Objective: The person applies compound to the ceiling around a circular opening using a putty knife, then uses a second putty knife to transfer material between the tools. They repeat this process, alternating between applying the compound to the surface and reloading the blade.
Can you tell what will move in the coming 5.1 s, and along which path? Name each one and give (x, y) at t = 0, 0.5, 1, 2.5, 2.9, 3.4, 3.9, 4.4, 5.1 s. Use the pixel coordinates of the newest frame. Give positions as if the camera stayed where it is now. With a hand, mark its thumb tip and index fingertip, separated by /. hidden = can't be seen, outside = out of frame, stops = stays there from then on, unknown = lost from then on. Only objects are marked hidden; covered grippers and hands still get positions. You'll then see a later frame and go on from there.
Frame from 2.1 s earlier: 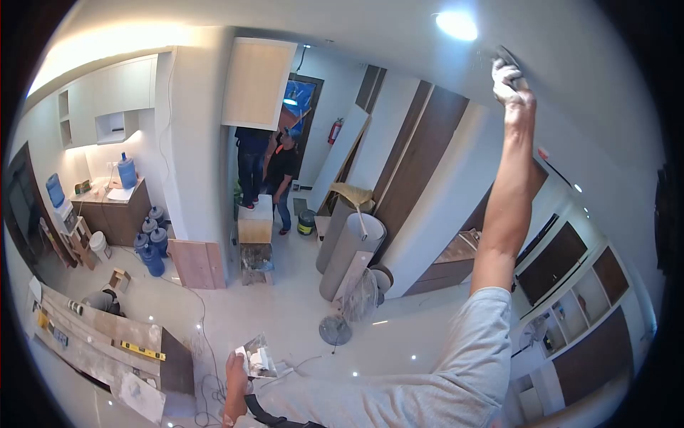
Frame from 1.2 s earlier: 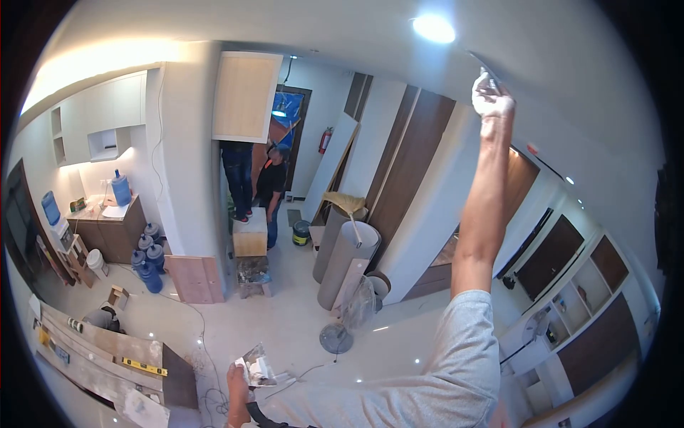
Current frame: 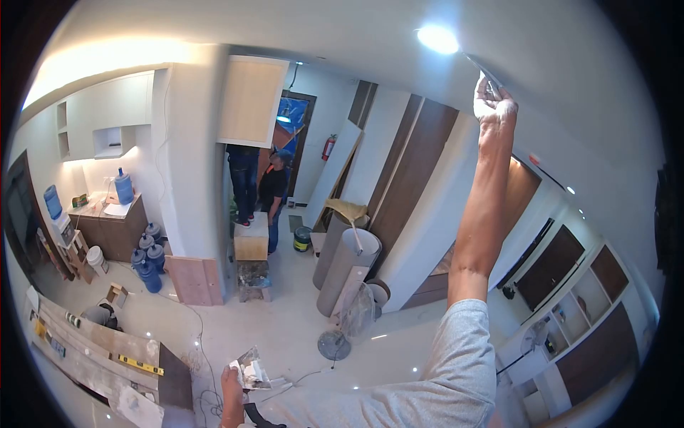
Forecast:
wide metal putty knife: (485, 73) (548, 75) (468, 82) (474, 83) (550, 95) (482, 95) (569, 131) (547, 123) (542, 130)
right hand: (501, 88)/(494, 77) (563, 103)/(552, 87) (473, 92)/(477, 84) (491, 96)/(484, 89) (549, 112)/(539, 99) (499, 105)/(493, 97) (563, 139)/(556, 125) (557, 130)/(553, 128) (552, 141)/(549, 136)

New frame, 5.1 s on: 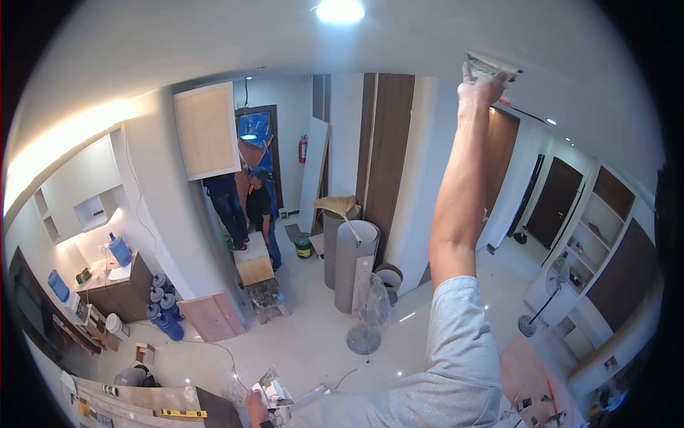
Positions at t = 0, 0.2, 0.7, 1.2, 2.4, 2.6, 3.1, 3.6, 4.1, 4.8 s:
wide metal putty knife: (493, 66) (513, 51) (522, 67) (499, 76) (515, 32) (433, 3) (466, 51) (439, 49) (413, 36) (535, 82)
right hand: (506, 74)/(502, 70) (529, 59)/(519, 49) (528, 70)/(519, 64) (519, 83)/(511, 76) (494, 27)/(504, 27) (406, 6)/outside (478, 50)/(473, 47) (431, 53)/(437, 48) (441, 46)/(419, 32) (543, 91)/(535, 76)

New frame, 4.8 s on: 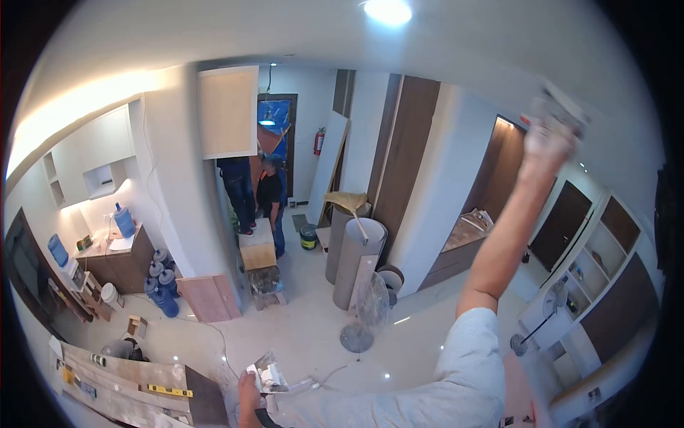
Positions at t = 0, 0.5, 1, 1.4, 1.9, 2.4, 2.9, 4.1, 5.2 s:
wide metal putty knife: (562, 108) (480, 58) (607, 127) (577, 108) (501, 57) (428, 78) (314, 308) (307, 342) (303, 328)
putty knife loaded with compound: (267, 374) (271, 375) (276, 373) (270, 376) (253, 383) (259, 381) (276, 343) (260, 341) (248, 346)
left hand: (251, 373)/(254, 370) (254, 375)/(259, 371) (259, 371)/(264, 367) (253, 377)/(257, 373) (234, 382)/(237, 377) (243, 383)/(245, 377) (257, 346)/(260, 341) (240, 347)/(243, 341) (231, 345)/(231, 336)
right hand: (569, 117)/(562, 102) (500, 66)/(486, 50) (613, 145)/(605, 128) (566, 103)/(578, 103) (480, 63)/(501, 54) (413, 87)/(420, 81) (341, 303)/(320, 296) (310, 347)/(301, 340) (323, 337)/(311, 328)

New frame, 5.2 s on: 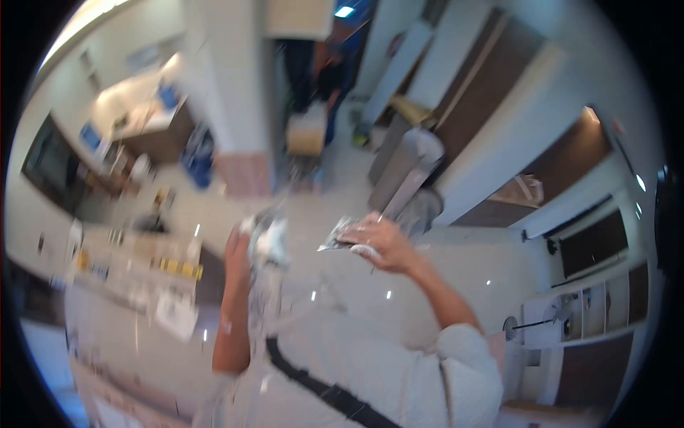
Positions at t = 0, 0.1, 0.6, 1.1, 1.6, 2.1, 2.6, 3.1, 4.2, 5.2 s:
wide metal putty knife: (340, 235) (394, 196) hidden hidden hidden hidden hidden hidden hidden hidden
putty knife loaded with compound: (268, 238) (271, 247) (275, 254) (268, 258) (263, 262) (267, 263) (264, 262) (270, 265) (266, 269) (264, 271)
left hand: (250, 234)/(252, 223) (252, 242)/(256, 233) (259, 247)/(267, 242) (252, 251)/(260, 249) (247, 255)/(255, 253) (247, 256)/(255, 252) (245, 256)/(253, 250) (252, 260)/(259, 255) (248, 264)/(254, 260) (245, 266)/(251, 262)
right hand: (359, 252)/(349, 238) (403, 216)/(393, 198) unknown

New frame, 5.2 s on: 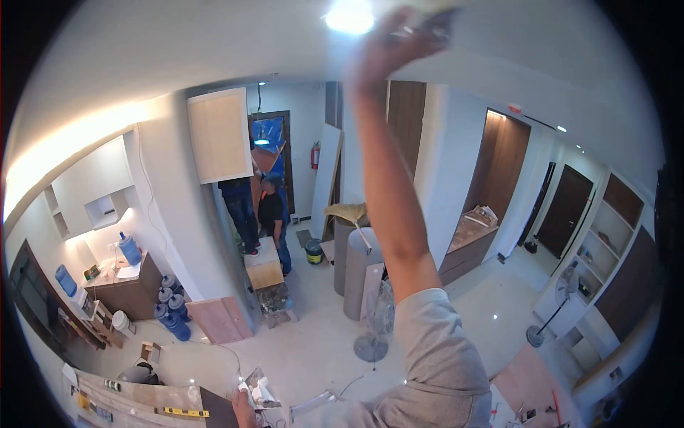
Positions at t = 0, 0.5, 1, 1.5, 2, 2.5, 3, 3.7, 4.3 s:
wide metal putty knife: (434, 27) (469, 67) (387, 20) (409, 53) (400, 44) (399, 28) (411, 31) (424, 62) (442, 27)
putty knife loaded with compound: (259, 391) (260, 393) (259, 392) (260, 393) (263, 393) (264, 393) (275, 387) stops
left hand: (241, 390)/(245, 386) (242, 392)/(245, 387) (242, 393)/(247, 388) (245, 395)/(248, 390) (244, 394)/(248, 391) (247, 393)/(249, 390) (259, 386)/(262, 381) stops
right hand: (412, 17)/(436, 17) (465, 63)/(463, 61) (351, 18)/(390, 9) (438, 67)/(419, 54) (415, 47)/(392, 42) (415, 32)/(390, 33) (431, 36)/(410, 35) (444, 65)/(438, 64) (469, 36)/(452, 29)

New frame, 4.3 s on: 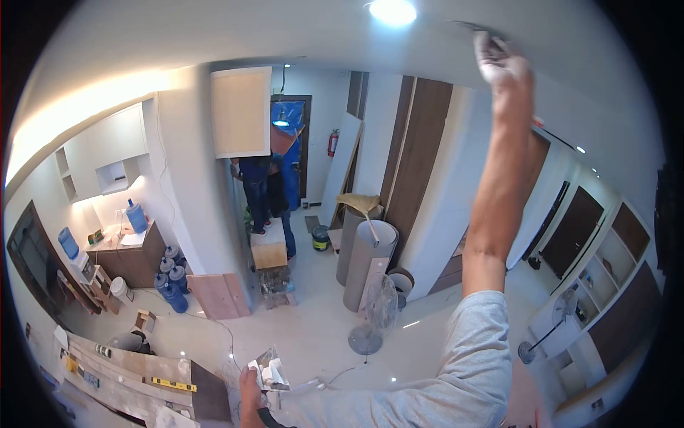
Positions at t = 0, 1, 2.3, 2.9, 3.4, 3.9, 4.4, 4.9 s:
wide metal putty knife: (483, 32) (450, 34) (447, 35) (577, 62) (448, 41) (598, 44) (469, 61) (525, 45)
right hand: (508, 46)/(492, 36) (475, 42)/(465, 31) (469, 46)/(459, 36) (565, 77)/(553, 60) (470, 48)/(457, 42) (618, 84)/(602, 54) (485, 71)/(478, 68) (538, 58)/(518, 44)

